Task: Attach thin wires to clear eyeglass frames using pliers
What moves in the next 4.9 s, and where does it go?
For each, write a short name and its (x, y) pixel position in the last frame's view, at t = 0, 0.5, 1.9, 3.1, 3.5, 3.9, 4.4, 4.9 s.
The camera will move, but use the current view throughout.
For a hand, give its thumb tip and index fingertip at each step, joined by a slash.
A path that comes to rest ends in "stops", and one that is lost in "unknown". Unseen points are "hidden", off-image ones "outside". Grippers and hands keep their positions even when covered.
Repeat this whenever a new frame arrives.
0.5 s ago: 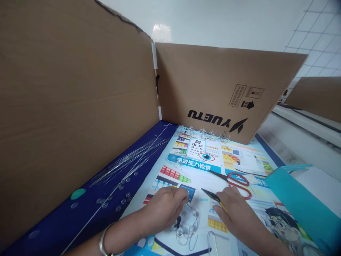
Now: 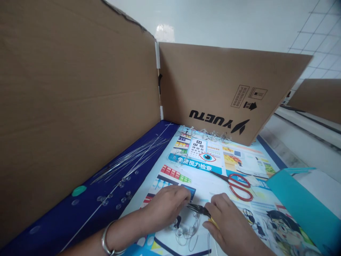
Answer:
left hand: (185, 200)/(186, 204) (183, 204)/(188, 207) (181, 208)/(186, 210) (186, 211)/(190, 209) (185, 210)/(190, 208) (185, 210)/(190, 209) (187, 208)/(191, 210) (189, 213)/(191, 209)
right hand: (207, 222)/(207, 216) (208, 218)/(207, 212) (209, 220)/(210, 219) (208, 222)/(212, 227) (209, 224)/(212, 226) (210, 222)/(210, 216) (211, 219)/(208, 211) (209, 219)/(209, 213)

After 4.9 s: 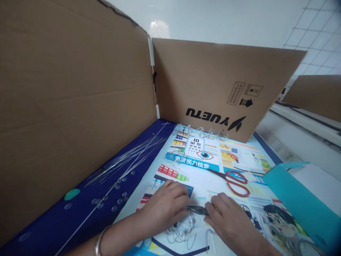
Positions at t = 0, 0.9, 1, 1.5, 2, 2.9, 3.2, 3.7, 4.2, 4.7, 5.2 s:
yellow-handled pliers: (205, 212) (207, 215) (207, 215) (207, 214) (204, 219) (220, 193) stops
wire frame with clear round pieces: (182, 227) (183, 229) (183, 229) (180, 223) (179, 230) (180, 221) (180, 219) (184, 220) (184, 225) (185, 230) (185, 226)
left hand: (187, 211)/(189, 207) (186, 209)/(188, 214) (186, 209)/(187, 214) (182, 200)/(185, 207) (186, 212)/(188, 215) (180, 205)/(189, 204) (181, 204)/(188, 202) (179, 208)/(189, 208) (179, 208)/(185, 208) (181, 208)/(184, 210) (179, 206)/(186, 207)
right hand: (207, 217)/(207, 210) (208, 221)/(207, 217) (208, 222)/(207, 217) (209, 219)/(206, 214) (206, 224)/(203, 218) (188, 209)/(193, 202) (196, 207)/(190, 201) (201, 208)/(192, 209) (199, 209)/(194, 211) (196, 206)/(193, 212) (196, 200)/(195, 207)

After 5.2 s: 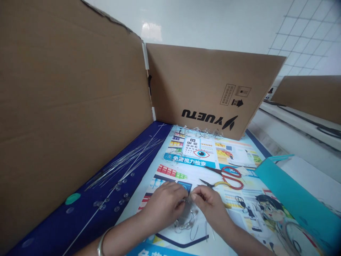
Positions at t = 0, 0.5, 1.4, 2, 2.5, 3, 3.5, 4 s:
left hand: (179, 201)/(186, 201) (180, 206)/(187, 205) (180, 209)/(187, 207) (177, 209)/(183, 208) (176, 208)/(184, 205) (176, 205)/(183, 201) (180, 202)/(187, 200) (186, 192)/(186, 199)

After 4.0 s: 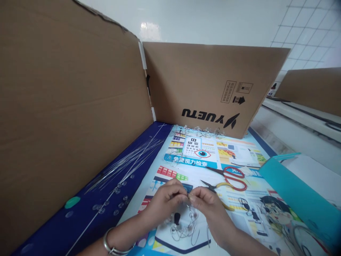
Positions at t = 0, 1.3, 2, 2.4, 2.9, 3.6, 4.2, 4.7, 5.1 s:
left hand: (186, 195)/(187, 202) (186, 195)/(183, 202) (185, 197)/(183, 203) (183, 206)/(187, 204) (179, 208)/(188, 206) (177, 207)/(186, 205) (179, 207)/(187, 207) (181, 203)/(183, 205) (179, 204)/(184, 204)
right hand: (193, 196)/(192, 200) (189, 202)/(186, 190) (198, 194)/(193, 196) (197, 198)/(194, 199) (200, 204)/(196, 206) (195, 206)/(196, 209) (198, 203)/(193, 207) (192, 205)/(186, 210) (190, 202)/(184, 202)

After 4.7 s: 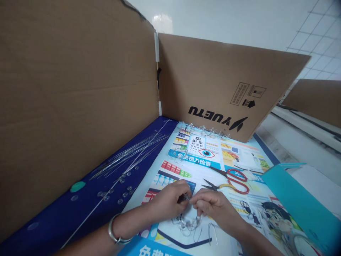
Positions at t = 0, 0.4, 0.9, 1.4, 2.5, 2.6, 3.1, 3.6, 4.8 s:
left hand: (185, 200)/(186, 202) (182, 200)/(187, 200) (184, 201)/(188, 202) (194, 199)/(192, 203) (183, 201)/(188, 204) (182, 202)/(188, 205) (182, 202)/(190, 203) (180, 203)/(184, 203) (185, 199)/(187, 196)
right hand: (198, 203)/(191, 207) (196, 199)/(189, 199) (196, 193)/(190, 191) (191, 188)/(191, 187) (190, 204)/(192, 209) (187, 209)/(190, 213) (185, 213)/(187, 218) (188, 210)/(190, 215) (193, 201)/(195, 207)

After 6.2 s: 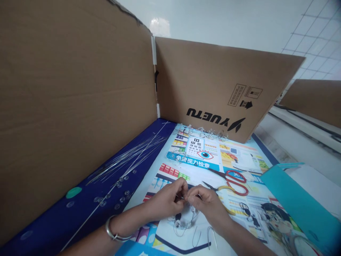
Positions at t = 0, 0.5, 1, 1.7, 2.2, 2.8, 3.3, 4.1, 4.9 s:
left hand: (182, 201)/(186, 195) (182, 199)/(188, 196) (186, 200)/(188, 198) (184, 203)/(185, 204) (181, 204)/(186, 204) (181, 202)/(187, 202) (182, 201)/(189, 202) (182, 203)/(187, 204) (181, 204)/(188, 205)
right hand: (190, 196)/(190, 202) (192, 195)/(192, 199) (193, 196)/(192, 199) (192, 198)/(191, 202) (193, 197)/(193, 203) (193, 201)/(190, 202) (194, 202)/(191, 205) (195, 204)/(191, 210) (193, 200)/(200, 208)

